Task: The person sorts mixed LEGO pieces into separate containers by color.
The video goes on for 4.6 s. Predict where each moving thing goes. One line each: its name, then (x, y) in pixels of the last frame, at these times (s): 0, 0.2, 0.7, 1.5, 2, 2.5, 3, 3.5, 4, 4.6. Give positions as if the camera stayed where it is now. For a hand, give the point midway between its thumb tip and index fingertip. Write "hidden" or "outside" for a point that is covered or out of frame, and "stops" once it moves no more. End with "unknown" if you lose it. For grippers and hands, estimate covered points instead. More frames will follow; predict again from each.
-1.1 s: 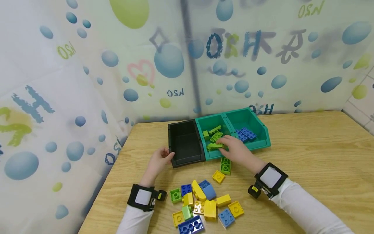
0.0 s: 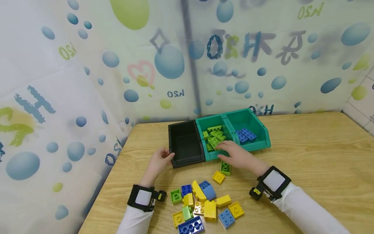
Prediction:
long green LEGO brick: (226, 168) (226, 168) (226, 168) (229, 167) (233, 170) (232, 169) (231, 166) (226, 146) (224, 142) (224, 142)
right hand: (213, 153) (217, 152) (223, 162) (225, 174) (229, 175) (230, 174) (229, 164) (224, 146) (221, 143) (221, 145)

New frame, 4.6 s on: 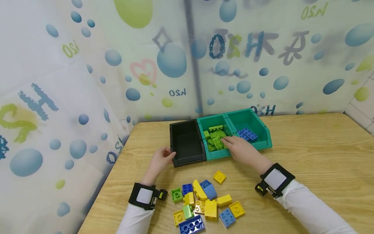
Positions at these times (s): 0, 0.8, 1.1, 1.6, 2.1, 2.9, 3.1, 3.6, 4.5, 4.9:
left hand: (170, 155) (171, 155) (171, 155) (170, 154) (170, 155) (170, 154) (170, 155) (168, 151) (192, 170) (196, 178)
right hand: (222, 144) (228, 149) (236, 149) (264, 141) (272, 139) (267, 144) stops

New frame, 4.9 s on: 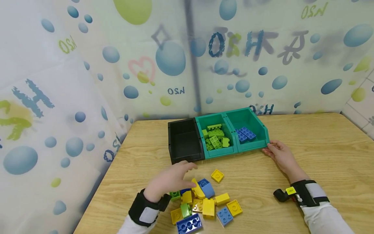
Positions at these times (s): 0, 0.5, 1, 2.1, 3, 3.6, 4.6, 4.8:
yellow curved LEGO brick: (198, 189) (197, 189) (198, 190) (198, 181) (189, 155) (182, 150) (184, 144) (184, 144)
left hand: (195, 178) (197, 188) (197, 190) (195, 183) (186, 160) (180, 151) (181, 144) (182, 144)

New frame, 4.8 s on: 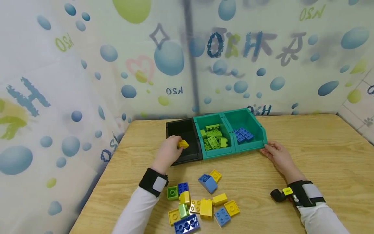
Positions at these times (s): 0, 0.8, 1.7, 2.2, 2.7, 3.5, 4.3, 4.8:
left hand: (180, 144) (181, 149) (185, 149) (183, 154) (180, 162) (189, 181) (191, 197) (190, 195)

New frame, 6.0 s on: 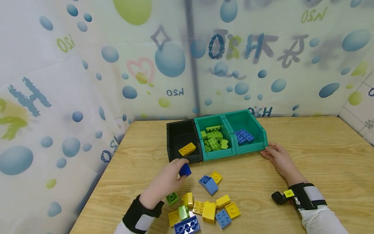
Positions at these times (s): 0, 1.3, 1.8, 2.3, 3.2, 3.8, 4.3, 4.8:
small dark blue LEGO brick: (185, 170) (195, 149) (204, 136) (221, 127) (246, 132) hidden hidden hidden
left hand: (185, 170) (193, 149) (203, 136) (220, 127) (244, 132) (240, 139) (243, 144) (243, 142)

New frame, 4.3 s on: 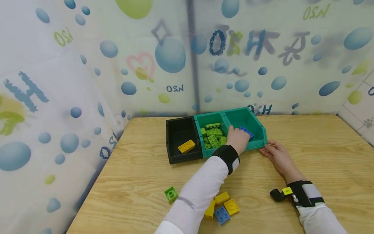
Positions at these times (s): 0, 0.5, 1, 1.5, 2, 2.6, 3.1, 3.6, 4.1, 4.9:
green square LEGO brick: (171, 194) (171, 194) (171, 194) (171, 194) (171, 194) (171, 194) (171, 194) (174, 195) (177, 196) (179, 176)
left hand: (242, 142) (242, 140) (226, 137) (213, 143) (199, 160) (189, 173) (185, 186) (185, 200) (177, 199) (179, 177)

